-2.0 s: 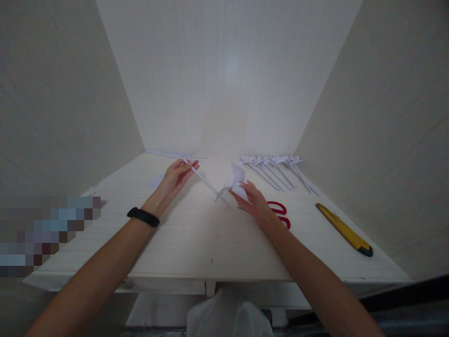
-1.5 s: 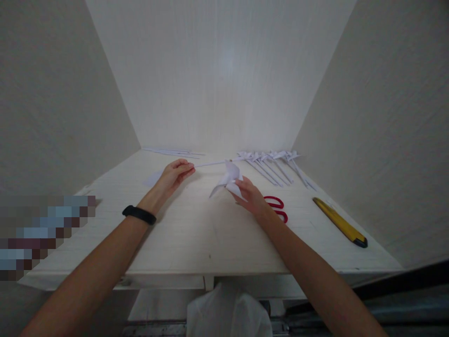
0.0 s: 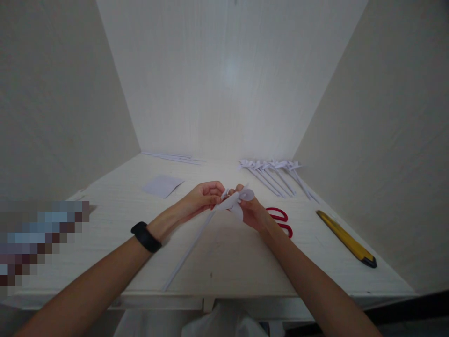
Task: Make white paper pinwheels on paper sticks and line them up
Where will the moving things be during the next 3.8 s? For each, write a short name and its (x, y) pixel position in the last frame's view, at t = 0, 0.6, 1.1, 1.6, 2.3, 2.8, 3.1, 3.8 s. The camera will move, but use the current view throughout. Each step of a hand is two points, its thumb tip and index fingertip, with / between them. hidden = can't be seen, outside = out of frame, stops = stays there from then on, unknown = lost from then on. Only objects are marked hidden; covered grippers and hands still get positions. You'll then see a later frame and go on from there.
white paper pinwheel head: (234, 201) (230, 208) (237, 187) (250, 177) (256, 163) (239, 150) (242, 142) (243, 160)
white paper stick: (193, 246) (191, 244) (207, 223) (230, 193) (232, 189) (231, 182) (240, 176) (251, 179)
left hand: (226, 201)/(223, 197) (228, 209)/(225, 195) (226, 191)/(227, 199) (224, 202)/(226, 205) (226, 200)/(229, 206) (225, 211)/(226, 210) stops
right hand: (239, 203)/(238, 196) (236, 207)/(232, 198) (240, 190)/(236, 190) (252, 179)/(252, 178) (234, 189)/(233, 191) (223, 198)/(222, 200) (239, 187)/(232, 188) (261, 187)/(258, 189)

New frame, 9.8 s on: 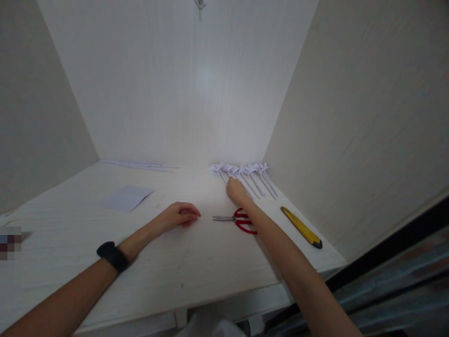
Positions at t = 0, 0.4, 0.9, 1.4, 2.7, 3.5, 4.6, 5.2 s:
white paper square: (127, 198) (127, 198) (127, 198) (130, 198) (131, 200) (119, 197) (188, 202) (186, 206)
left hand: (200, 218)/(200, 218) (198, 216)/(200, 215) (146, 201)/(143, 190) (134, 203)/(133, 201) (132, 208)/(134, 208) (115, 192)/(113, 194) (180, 202)/(177, 207) (184, 209)/(181, 211)
right hand: (226, 187)/(229, 182) (217, 190)/(218, 189) (196, 206)/(197, 209) (196, 206)/(196, 208) (196, 206)/(196, 208) (196, 204)/(195, 207) (197, 198)/(197, 192) (201, 202)/(190, 190)

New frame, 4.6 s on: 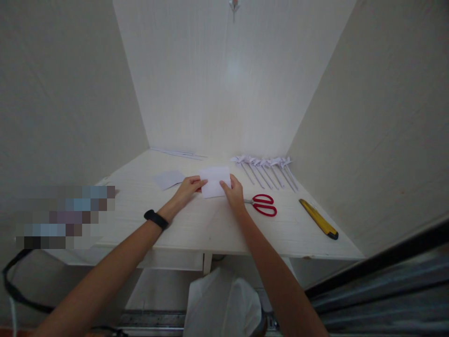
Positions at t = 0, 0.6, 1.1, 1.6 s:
right hand: (221, 181)/(222, 176) (225, 184)/(216, 174) (222, 189)/(210, 179) (218, 187)/(216, 177)

